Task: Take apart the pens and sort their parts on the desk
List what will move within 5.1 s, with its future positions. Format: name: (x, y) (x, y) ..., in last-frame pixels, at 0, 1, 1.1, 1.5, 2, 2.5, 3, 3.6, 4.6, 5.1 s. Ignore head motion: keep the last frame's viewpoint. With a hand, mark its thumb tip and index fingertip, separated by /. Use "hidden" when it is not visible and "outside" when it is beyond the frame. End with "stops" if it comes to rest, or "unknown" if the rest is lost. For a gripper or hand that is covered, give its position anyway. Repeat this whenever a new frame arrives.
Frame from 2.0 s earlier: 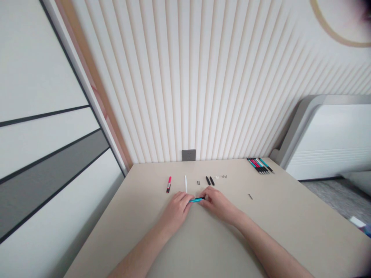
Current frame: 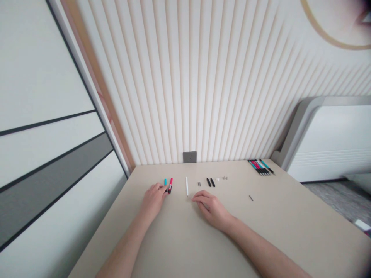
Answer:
right hand: (200, 204)/(191, 203) (199, 207)/(190, 206) (202, 200)/(194, 199) (226, 177)/(225, 173) (224, 178)/(223, 178) (226, 180)/(223, 179) stops

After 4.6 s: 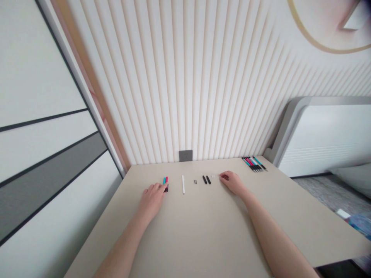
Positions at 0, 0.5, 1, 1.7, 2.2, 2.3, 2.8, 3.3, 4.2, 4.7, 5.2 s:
small metal spring: (244, 193) (244, 193) (244, 193) (244, 193) (243, 192) (238, 193) (198, 182) stops
right hand: (222, 179)/(220, 177) (222, 179)/(220, 179) (222, 180)/(220, 177) (235, 174)/(233, 170) (245, 194)/(243, 195) (241, 194)/(239, 197) (202, 183)/(200, 185) (200, 183)/(199, 187) (252, 167)/(250, 167) (252, 170)/(252, 169) (255, 168)/(254, 168)

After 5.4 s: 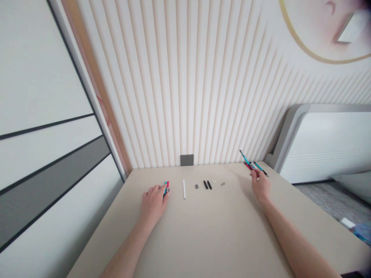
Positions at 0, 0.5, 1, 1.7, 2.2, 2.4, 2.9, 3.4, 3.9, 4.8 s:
teal pen with black clicker: (247, 161) (181, 197) (188, 202) (188, 206) (188, 204) (187, 203) hidden hidden hidden (188, 206)
black pen grip: hidden (186, 196) (191, 202) (191, 206) (190, 204) (189, 204) (190, 200) (190, 201) (190, 202) (192, 207)
silver pen tip: hidden hidden (195, 202) hidden hidden hidden (194, 198) (228, 178) (226, 182) (225, 183)
left hand: (167, 193)/(167, 187) (184, 200)/(186, 195) (188, 206)/(191, 202) (188, 209)/(189, 207) (188, 208)/(190, 204) (188, 207)/(190, 203) (184, 205)/(192, 197) (182, 206)/(192, 200) (186, 206)/(192, 201) (191, 210)/(193, 207)
right hand: (252, 171)/(250, 170) (190, 193)/(190, 204) (191, 204)/(192, 206) (193, 206)/(194, 208) (193, 204)/(191, 207) (194, 204)/(192, 205) (195, 199)/(192, 200) (228, 179)/(225, 180) (229, 186)/(227, 184) (197, 203)/(195, 208)

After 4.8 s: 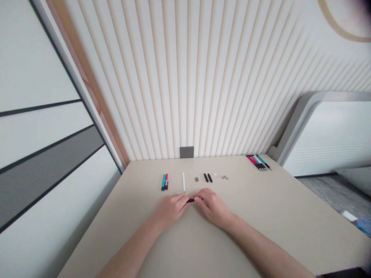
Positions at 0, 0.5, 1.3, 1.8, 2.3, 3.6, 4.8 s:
black pen grip: (191, 201) (195, 202) (197, 199) (195, 204) (196, 201) (203, 198) (209, 199)
right hand: (197, 198)/(195, 202) (198, 201)/(199, 211) (198, 202)/(198, 200) (198, 200)/(197, 200) (197, 204)/(194, 203) (202, 200)/(198, 200) (205, 198)/(205, 201)

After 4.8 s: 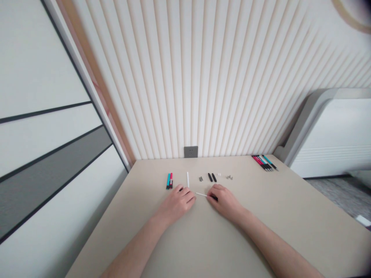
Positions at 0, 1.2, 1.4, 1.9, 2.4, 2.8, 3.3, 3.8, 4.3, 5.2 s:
teal pen with black clicker: hidden (163, 173) (161, 174) (162, 180) (165, 180) stops
black pen grip: (213, 198) (211, 194) (211, 195) (214, 195) (214, 195) (214, 195) (214, 195) (214, 195) (214, 195) (205, 196)
small white plastic pen part: hidden hidden hidden (216, 185) (226, 175) (224, 173) (221, 173) stops
left hand: (192, 201)/(194, 200) (163, 181)/(168, 175) (161, 182)/(165, 175) (162, 183)/(165, 180) (158, 183)/(164, 180) (163, 184)/(164, 184) (166, 184)/(166, 182) (173, 187)/(174, 179) (185, 196)/(189, 188) (194, 195)/(196, 191)
right hand: (209, 196)/(209, 200) (212, 210)/(211, 212) (212, 204)/(210, 207) (218, 186)/(215, 186) (228, 175)/(225, 175) (228, 173)/(224, 172) (224, 174)/(221, 173) (224, 174)/(220, 171) (224, 174)/(221, 170) (203, 197)/(201, 199)

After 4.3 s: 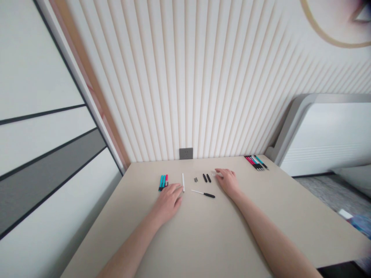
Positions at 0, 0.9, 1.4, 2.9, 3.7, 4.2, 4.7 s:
black pen grip: (209, 195) (200, 197) (200, 198) (204, 199) (198, 193) (193, 196) (194, 197)
white ink refill: (197, 192) (191, 192) (180, 188) (181, 181) stops
left hand: (180, 198)/(185, 189) (189, 195)/(192, 192) (180, 185)/(182, 191) (182, 192)/(185, 187) (196, 196)/(196, 199) (195, 198)/(194, 202) (195, 198)/(194, 202)
right hand: (218, 175)/(215, 171) (198, 198)/(196, 199) (199, 200)/(194, 200) (200, 198)/(197, 200) (199, 188)/(200, 190) (205, 177)/(204, 178) (202, 175)/(200, 177)

